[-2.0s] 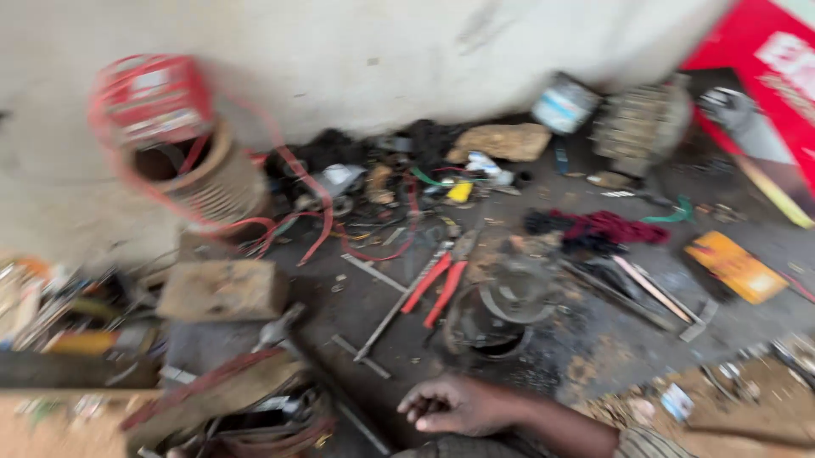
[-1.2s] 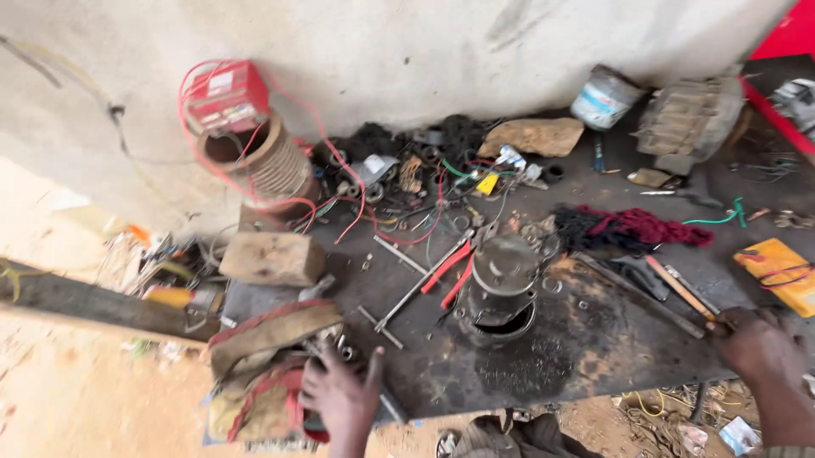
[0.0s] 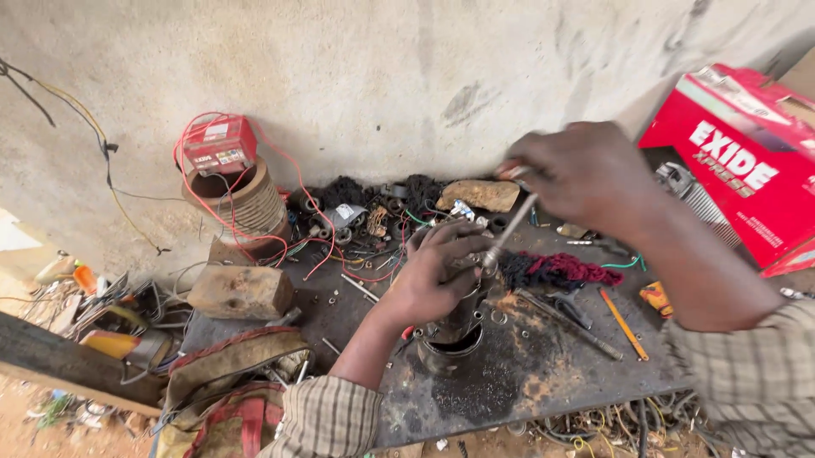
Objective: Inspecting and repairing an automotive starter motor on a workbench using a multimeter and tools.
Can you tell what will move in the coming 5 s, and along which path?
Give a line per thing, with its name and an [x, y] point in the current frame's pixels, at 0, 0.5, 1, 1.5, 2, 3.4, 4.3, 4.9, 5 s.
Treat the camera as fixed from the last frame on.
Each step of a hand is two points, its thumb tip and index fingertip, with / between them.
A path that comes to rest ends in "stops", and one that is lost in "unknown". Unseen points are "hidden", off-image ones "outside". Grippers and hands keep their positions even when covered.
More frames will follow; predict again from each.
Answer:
silver T-handle socket wrench: [513, 224] [495, 220] [494, 248] [501, 240] [490, 241] [514, 196] [494, 205] [482, 209] [478, 216]
left hand: [474, 278]/[493, 248] [483, 271]/[480, 247] [485, 316]/[440, 247] [492, 309]/[461, 263] [488, 307]/[453, 258] [564, 197]/[542, 178] [529, 214]/[517, 222] [463, 149]/[499, 170] [501, 149]/[517, 179]
right hand: [514, 176]/[512, 162] [456, 267]/[470, 221] [468, 235]/[463, 180] [483, 151]/[464, 150] [460, 184]/[519, 205] [581, 251]/[579, 242] [567, 372]/[556, 373] [550, 357]/[540, 356] [546, 359]/[538, 358]

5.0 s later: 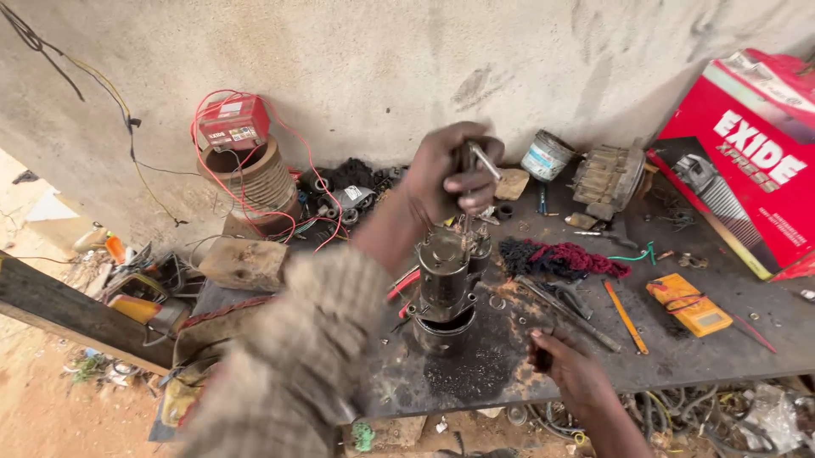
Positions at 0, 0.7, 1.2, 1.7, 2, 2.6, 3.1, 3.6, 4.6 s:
silver T-handle socket wrench: [470, 188] [477, 186] [475, 212] [485, 202] [484, 196] [488, 199] [468, 224] [456, 197] [535, 296]
black starter motor: [447, 288] [447, 288] [447, 288] [447, 288] [447, 288] [447, 288] [444, 276] [438, 270] [448, 275]
left hand: [489, 118]/[504, 149] [518, 149]/[515, 117] [494, 198]/[492, 223] [516, 157]/[506, 164] [471, 121]/[507, 163] [467, 265]/[408, 201] [470, 295]/[439, 249] [459, 289]/[435, 248] [468, 306]/[433, 255]
right hand: [541, 336]/[533, 336] [558, 352]/[547, 353] [476, 336]/[483, 290] [480, 339]/[482, 307] [519, 311]/[514, 304] [495, 151]/[487, 167] [447, 147]/[477, 174] [430, 154]/[462, 172] [497, 247]/[516, 249]

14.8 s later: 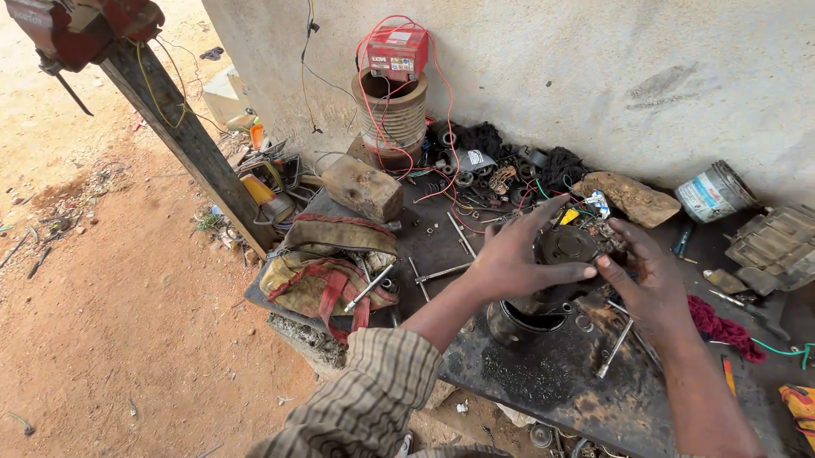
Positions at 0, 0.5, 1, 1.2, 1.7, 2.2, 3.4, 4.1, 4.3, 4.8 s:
black starter motor: [550, 277] [558, 278] [554, 284] [553, 278] [553, 275] [549, 279] [535, 265] [542, 265] [544, 264] [545, 272]
left hand: [589, 279]/[560, 193] [611, 258]/[571, 188] [590, 261]/[587, 189] [588, 255]/[583, 184] [582, 263]/[572, 201] [557, 312]/[535, 228] [547, 322]/[524, 258] stops
right hand: [598, 262]/[609, 226] [602, 276]/[617, 234] [631, 310]/[637, 279] [648, 316]/[648, 293] [605, 393]/[619, 383] [598, 369]/[602, 364] [535, 290]/[551, 232] [548, 292]/[553, 239] [565, 284]/[561, 232] [574, 217]/[573, 201]

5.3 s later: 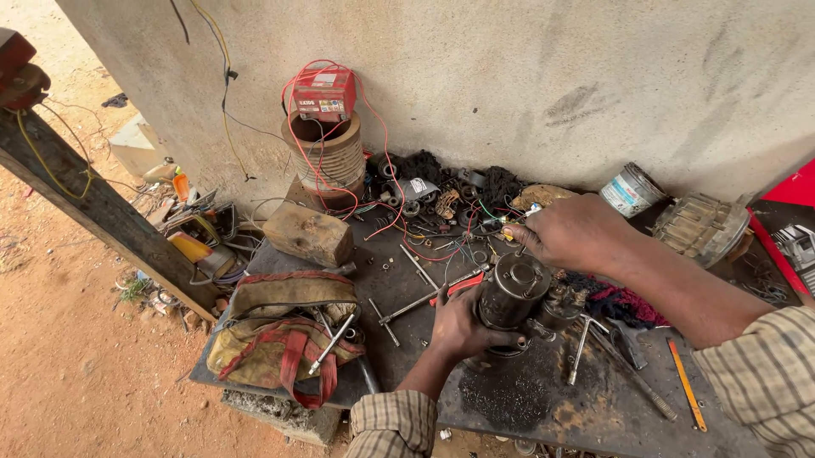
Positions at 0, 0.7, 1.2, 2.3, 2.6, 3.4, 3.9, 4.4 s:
right hand: [514, 235]/[552, 243] [524, 241]/[550, 243] [528, 267]/[532, 235] [516, 314]/[505, 263] [517, 319]/[518, 273] [517, 315]/[514, 262] [532, 309]/[524, 262] [566, 306]/[548, 241]

